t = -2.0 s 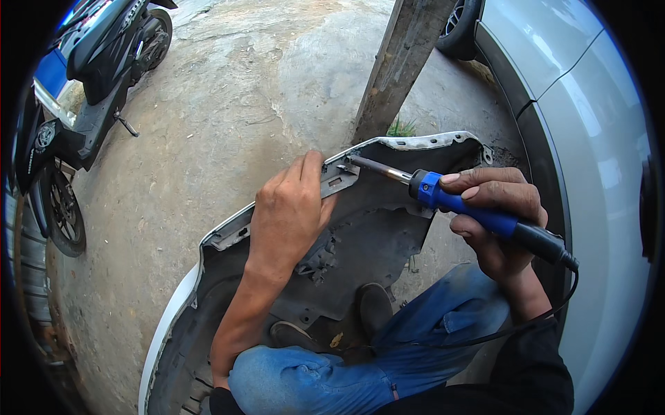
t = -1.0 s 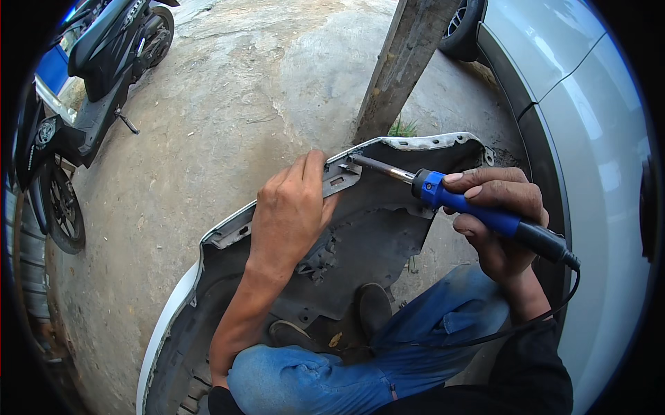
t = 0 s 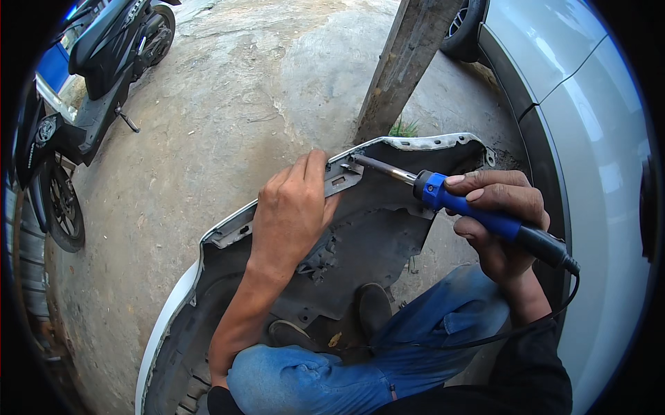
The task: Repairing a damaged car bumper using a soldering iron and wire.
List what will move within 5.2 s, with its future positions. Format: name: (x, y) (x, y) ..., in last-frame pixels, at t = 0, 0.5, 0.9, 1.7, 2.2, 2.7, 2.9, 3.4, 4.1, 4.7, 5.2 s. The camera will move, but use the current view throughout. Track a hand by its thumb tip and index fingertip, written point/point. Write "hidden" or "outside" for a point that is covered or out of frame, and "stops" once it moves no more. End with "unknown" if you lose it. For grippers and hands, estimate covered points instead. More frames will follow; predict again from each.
blue soldering iron: (460, 202) hidden hidden (471, 189) (467, 189) (463, 189) (462, 189) (462, 190) (439, 200) stops
left hand: (334, 191)/(321, 163) (334, 191)/(321, 164) (334, 191)/(321, 162) (335, 186)/(324, 162) (339, 189)/(323, 163) (341, 186)/(325, 163) (338, 191)/(322, 163) (340, 186)/(326, 162) (333, 185)/(317, 160) (345, 180)/(325, 156) (340, 184)/(324, 153)

